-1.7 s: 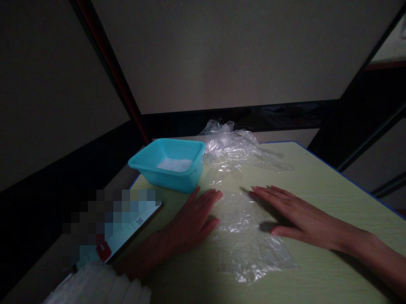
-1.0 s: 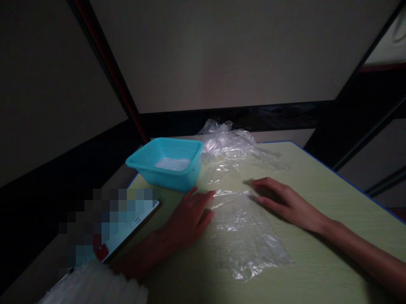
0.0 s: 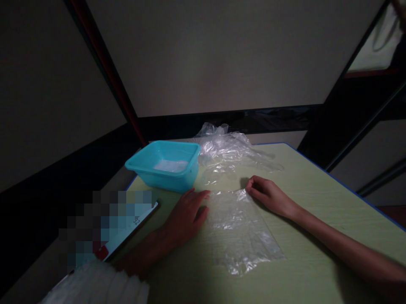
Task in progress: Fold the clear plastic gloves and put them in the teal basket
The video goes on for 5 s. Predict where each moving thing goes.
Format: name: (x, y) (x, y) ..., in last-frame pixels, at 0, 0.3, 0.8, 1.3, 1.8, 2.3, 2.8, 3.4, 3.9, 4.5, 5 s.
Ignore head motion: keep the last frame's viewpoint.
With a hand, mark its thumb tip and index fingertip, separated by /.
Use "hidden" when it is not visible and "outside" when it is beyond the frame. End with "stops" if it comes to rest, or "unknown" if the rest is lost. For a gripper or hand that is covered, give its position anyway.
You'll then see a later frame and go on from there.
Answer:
clear plastic glove: (239, 230) (239, 228) (240, 230) (239, 230) (236, 226) (238, 226) (241, 229) (244, 235) (245, 236) (246, 239) (245, 240)
left hand: (204, 208)/(212, 196) (206, 206)/(211, 192) (209, 200)/(213, 189) (210, 198)/(211, 202) (209, 194)/(210, 196) (213, 201)/(214, 204) (213, 209)/(216, 215) (220, 229)/(224, 239) (225, 242)/(223, 254) (224, 252)/(225, 264) (232, 260)/(239, 237)
right hand: (246, 188)/(249, 192) (244, 190)/(248, 186) (245, 191)/(248, 184) (249, 191)/(251, 183) (248, 192)/(252, 190) (256, 194)/(251, 199) (263, 205)/(261, 204) (270, 232)/(268, 235) (273, 242)/(272, 246) (276, 242)/(276, 250) (254, 225)/(235, 213)

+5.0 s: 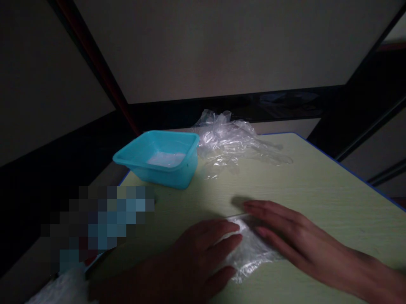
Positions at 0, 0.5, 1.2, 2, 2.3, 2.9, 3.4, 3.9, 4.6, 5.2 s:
clear plastic glove: (249, 245) (245, 243) (250, 241) (245, 232) (243, 228) (243, 227) (242, 227) (242, 230) (250, 227) (248, 229)
left hand: (235, 270)/(242, 243) outside/(255, 252) outside/(260, 263) (216, 235)/(228, 217) (217, 237)/(230, 223) (216, 237)/(229, 231) (214, 237)/(228, 232) (213, 237)/(228, 229) (221, 249)/(246, 238) (224, 253)/(244, 247)
right hand: (260, 228)/(238, 213) (255, 278)/(237, 213) (280, 286)/(243, 211) (268, 213)/(250, 200) (272, 212)/(254, 207) (272, 213)/(272, 220) (274, 212)/(271, 218) (275, 219)/(271, 227) (277, 212)/(258, 213) (266, 206)/(254, 207)

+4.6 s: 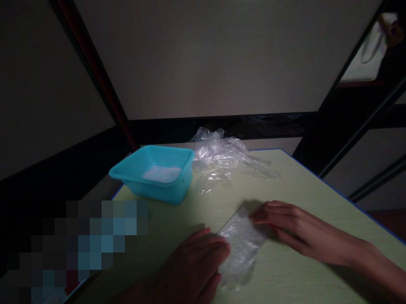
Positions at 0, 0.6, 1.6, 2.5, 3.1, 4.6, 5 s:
clear plastic glove: (242, 243) (241, 245) (243, 250) (244, 252) (244, 252) (244, 252) (245, 248)
left hand: (214, 267)/(238, 254) (217, 271)/(237, 263) outside/(252, 303) (218, 250)/(225, 227) (218, 251)/(226, 227) (227, 294)/(237, 252) (227, 294)/(237, 253)
right hand: (267, 227)/(250, 228) (257, 221)/(246, 222) (240, 229)/(220, 213) (255, 211)/(242, 211) (255, 218)/(239, 214) (250, 216)/(238, 209) (243, 206)/(245, 209)

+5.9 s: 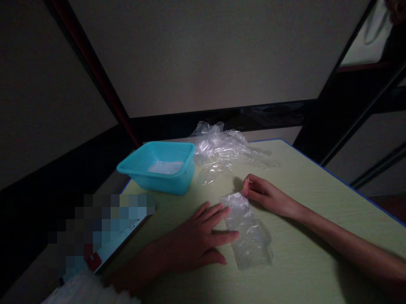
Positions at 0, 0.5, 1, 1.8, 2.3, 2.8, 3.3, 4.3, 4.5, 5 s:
clear plastic glove: (246, 230) (244, 226) (240, 220) (238, 219) (238, 218) (240, 219) (244, 227) (245, 233) (245, 233) (240, 233)
left hand: (229, 267)/(239, 235) (224, 238)/(229, 205) (223, 215)/(215, 187) (220, 215)/(218, 189) (220, 214)/(219, 191) (219, 217)/(223, 211) (217, 219)/(226, 221) (214, 222)/(229, 231) (223, 232)/(236, 229) (215, 222)/(224, 221)
right hand: (241, 191)/(246, 193) (240, 195)/(244, 185) (240, 191)/(245, 183) (242, 206)/(233, 184) (241, 212)/(233, 185) (246, 210)/(234, 191) (254, 210)/(246, 208) (259, 222)/(250, 229) (261, 217)/(249, 225) (253, 252)/(258, 252)

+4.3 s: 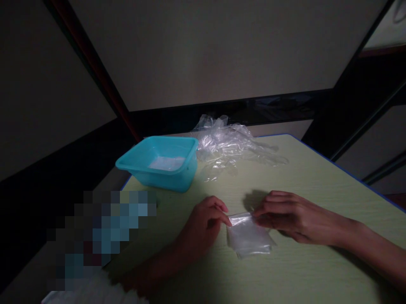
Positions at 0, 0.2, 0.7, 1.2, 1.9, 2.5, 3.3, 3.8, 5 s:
left hand: (217, 221)/(233, 231) (226, 233)/(241, 230) (218, 221)/(228, 221) (221, 219)/(229, 226) (219, 220)/(231, 228) (248, 296)/(260, 247) outside/(267, 249) outside/(266, 251) (232, 262)/(240, 257)
right hand: (267, 224)/(256, 229) (269, 218)/(255, 225) (260, 255)/(265, 255) (266, 250)/(276, 261) (270, 251)/(282, 264) (278, 214)/(267, 227) (274, 213)/(262, 225) (251, 265)/(228, 214) (249, 236)/(247, 216)

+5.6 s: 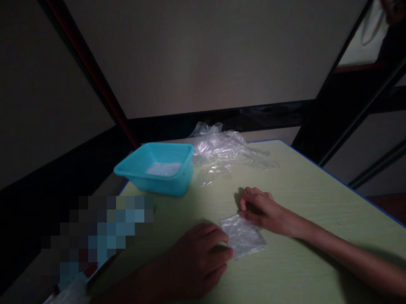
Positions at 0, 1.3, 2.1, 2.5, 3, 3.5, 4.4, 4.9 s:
clear plastic glove: (242, 236) (220, 231) (213, 231) (215, 220) (222, 219) (229, 207) (251, 178) (190, 173)
teal plastic basket: (158, 169) (158, 169) (158, 169) (158, 169) (158, 169) (160, 169) (193, 184) (198, 187)
left hand: (225, 263)/(233, 261) (215, 214)/(224, 216) unknown
right hand: (240, 211)/(245, 214) (235, 261)/(227, 255) (207, 210)/(220, 214) (213, 203)/(222, 208) (219, 208)/(214, 205) (230, 196)/(224, 192) (254, 168)/(252, 159) (206, 168)/(191, 168)

